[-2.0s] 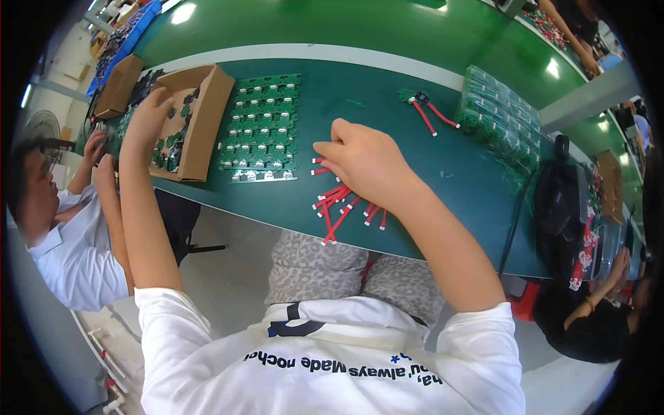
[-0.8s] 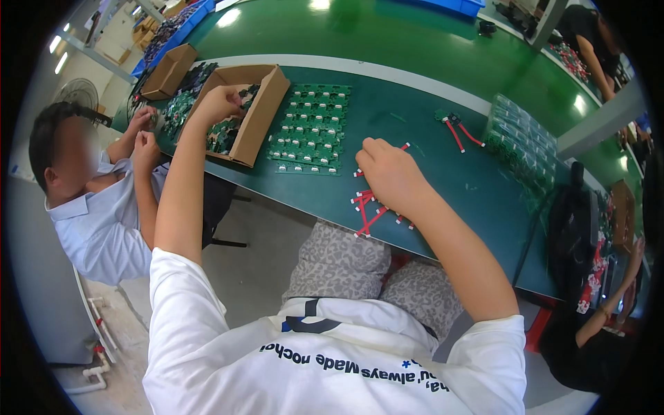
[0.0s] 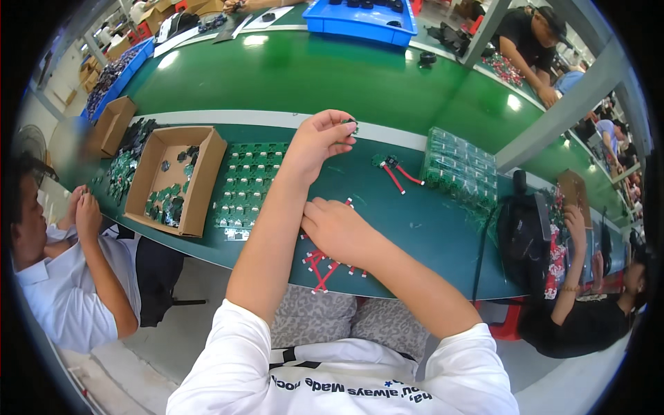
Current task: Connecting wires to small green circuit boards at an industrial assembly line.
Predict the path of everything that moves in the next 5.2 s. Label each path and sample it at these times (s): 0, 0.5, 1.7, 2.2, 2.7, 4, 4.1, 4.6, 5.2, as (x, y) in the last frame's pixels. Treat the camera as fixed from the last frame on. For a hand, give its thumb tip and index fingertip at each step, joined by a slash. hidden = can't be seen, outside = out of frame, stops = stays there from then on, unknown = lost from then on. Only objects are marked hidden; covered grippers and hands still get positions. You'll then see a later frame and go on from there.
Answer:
small green circuit board: (353, 127) (339, 125) (369, 153) (371, 150) (374, 153) (376, 153) (377, 153) (375, 156) (380, 153)
red wire with white connectors: hidden (343, 195) (377, 155) (395, 170) (385, 159) (384, 158) (385, 159) (387, 175) (390, 158)
left hand: (350, 118)/(350, 114) (339, 124)/(342, 116) (374, 149)/(374, 158) (373, 157)/(375, 146) (373, 151)/(379, 140) (376, 155)/(380, 146) (376, 155)/(380, 146) (377, 157)/(379, 150) (373, 150)/(377, 144)
right hand: (313, 229)/(315, 225) (347, 182)/(348, 179) (383, 155)/(384, 154) (397, 150)/(399, 150) (389, 158)/(391, 157) (387, 157)/(389, 158) (387, 158)/(389, 158) (384, 161)/(387, 161) (394, 159)/(390, 127)

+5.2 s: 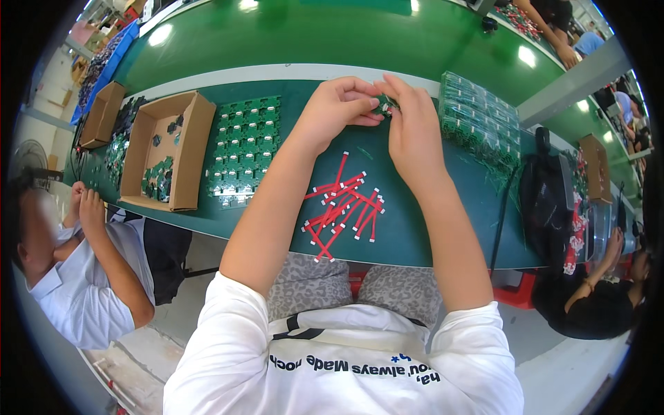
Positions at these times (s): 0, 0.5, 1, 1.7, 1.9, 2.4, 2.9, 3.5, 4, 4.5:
small green circuit board: (382, 105) (387, 105) (382, 105) (396, 103) (391, 110) (353, 149) (354, 153) (387, 115) (404, 106) (408, 107)
red wire with white connectors: (393, 110) (388, 123) (383, 135) hidden hidden hidden hidden hidden hidden hidden
small green circuit board: hidden hidden hidden hidden hidden hidden (171, 154) (184, 114) (371, 95) (372, 100)
red wire with white connectors: (341, 168) (341, 168) (341, 168) (341, 168) (341, 168) (341, 168) (352, 158) (369, 142) (389, 128) (393, 126)
left hand: (374, 102)/(378, 95) (377, 100)/(383, 94) (374, 94)/(381, 91) (378, 85)/(393, 99) (373, 94)/(382, 93) (173, 142)/(171, 134) (175, 166)/(175, 151) (180, 122)/(178, 111) (364, 91)/(367, 83) (368, 95)/(371, 82)
right hand: (399, 111)/(391, 75) (390, 110)/(413, 56) (388, 111)/(385, 77) (385, 108)/(393, 78) (367, 116)/(381, 84) (340, 150)/(353, 143) (346, 154)/(355, 145) (368, 119)/(363, 114) (385, 109)/(382, 105) (389, 107)/(388, 106)

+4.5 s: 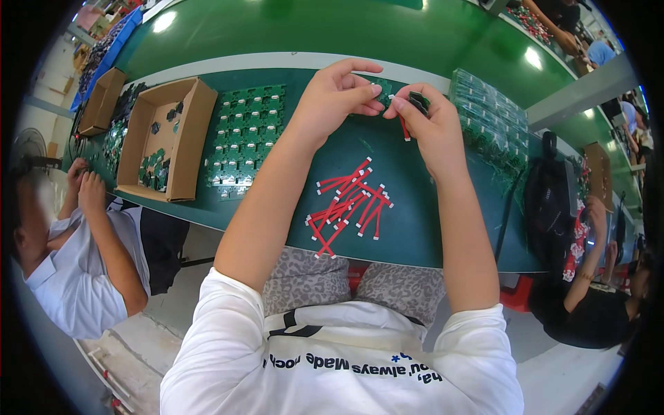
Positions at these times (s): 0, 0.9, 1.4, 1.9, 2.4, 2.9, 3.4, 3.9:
small green circuit board: (418, 103) (408, 111) (416, 105) (413, 107) (412, 108) (410, 105) (407, 110) (404, 111)
red wire with white connectors: (403, 121) (394, 104) (398, 106) (403, 125) (403, 129) (401, 127) (400, 133) (395, 136)
left hand: (378, 87)/(381, 74) (383, 102)/(389, 95) (376, 88)/(379, 77) (382, 95)/(387, 86) (382, 102)/(386, 91) (382, 99)/(384, 88) (381, 104)/(381, 94) (379, 106)/(380, 97)
right hand: (399, 101)/(397, 100) (395, 109)/(403, 100) (396, 106)/(400, 103) (393, 107)/(395, 108) (392, 111)/(393, 112) (393, 109)/(393, 109) (391, 111)/(392, 114) (388, 112)/(390, 116)

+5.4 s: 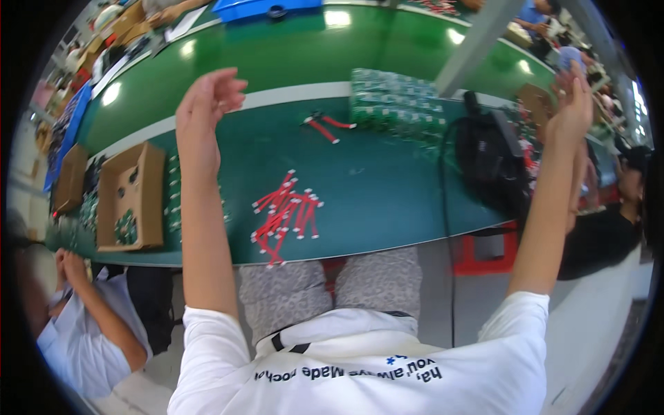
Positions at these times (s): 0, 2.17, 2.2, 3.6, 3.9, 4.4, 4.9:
small green circuit board: hidden (277, 96) (278, 97) (285, 104) stops
left hand: (201, 86)/(227, 77) (278, 102)/(279, 86) (278, 102)/(279, 87) (275, 103)/(283, 97) (283, 105)/(285, 97) stops
right hand: (572, 81)/(567, 72) (294, 102)/(294, 105) (294, 102)/(295, 105) (297, 103)/(298, 107) stops

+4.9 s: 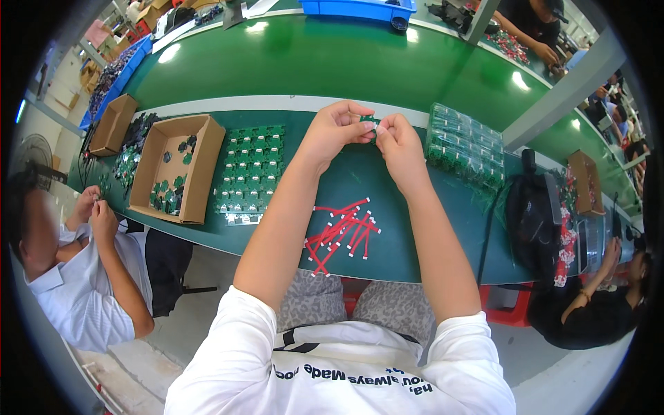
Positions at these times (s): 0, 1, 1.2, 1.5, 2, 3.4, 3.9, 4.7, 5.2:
small green circuit board: (369, 122) (327, 189) (318, 202) (322, 205) (325, 209) (373, 138) (381, 136) stops
red wire with white connectors: (379, 129) hidden hidden hidden hidden hidden (374, 162) (380, 163) hidden
small green circuit board: hidden hidden hidden hidden (167, 144) (344, 145) (340, 133) (352, 128) (351, 130)
left hand: (370, 125)/(371, 116) (186, 160)/(174, 159) (190, 171)/(180, 169) (190, 177)/(186, 170) (168, 151)/(168, 145) (348, 137)/(350, 134) (345, 124)/(348, 116) (350, 127)/(353, 114) (351, 130)/(355, 121)
right hand: (379, 128)/(379, 131) (314, 205)/(317, 183) (318, 215)/(322, 198) (330, 217)/(330, 204) (335, 217)/(327, 203) (358, 141)/(359, 136) (360, 138)/(363, 137) stops

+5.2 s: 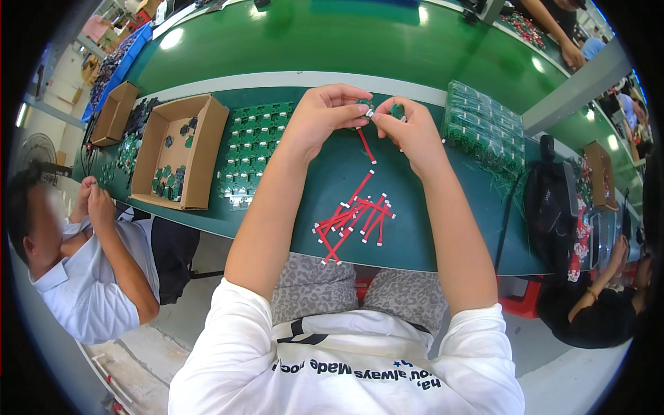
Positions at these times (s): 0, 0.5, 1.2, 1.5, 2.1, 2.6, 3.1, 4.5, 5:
small green circuit board: (396, 111) (396, 110) (396, 111) (394, 113) (394, 116) (394, 106) (414, 105) (367, 133) (401, 108)
red wire with white connectors: hidden hidden hidden hidden hidden (396, 147) (410, 144) hidden hidden
small green circuit board: (364, 107) (364, 107) (363, 107) (362, 109) (363, 111) (376, 117) (419, 104) (367, 133) (404, 108)
red wire with white connectors: (373, 116) (374, 116) (372, 116) (371, 117) (372, 121) (387, 146) (403, 136) hidden hidden
red wire with white connectors: (366, 145) (366, 145) (366, 145) (366, 145) (366, 145) (366, 145) (366, 145) (360, 126) (385, 129)
right hand: (377, 117)/(378, 118) (376, 116)/(378, 115) (375, 116)/(376, 118) (373, 118)/(377, 120) (372, 119)/(376, 119) (382, 101)/(373, 110) (388, 102)/(386, 106) (370, 136)/(373, 130) (380, 112)/(380, 113)

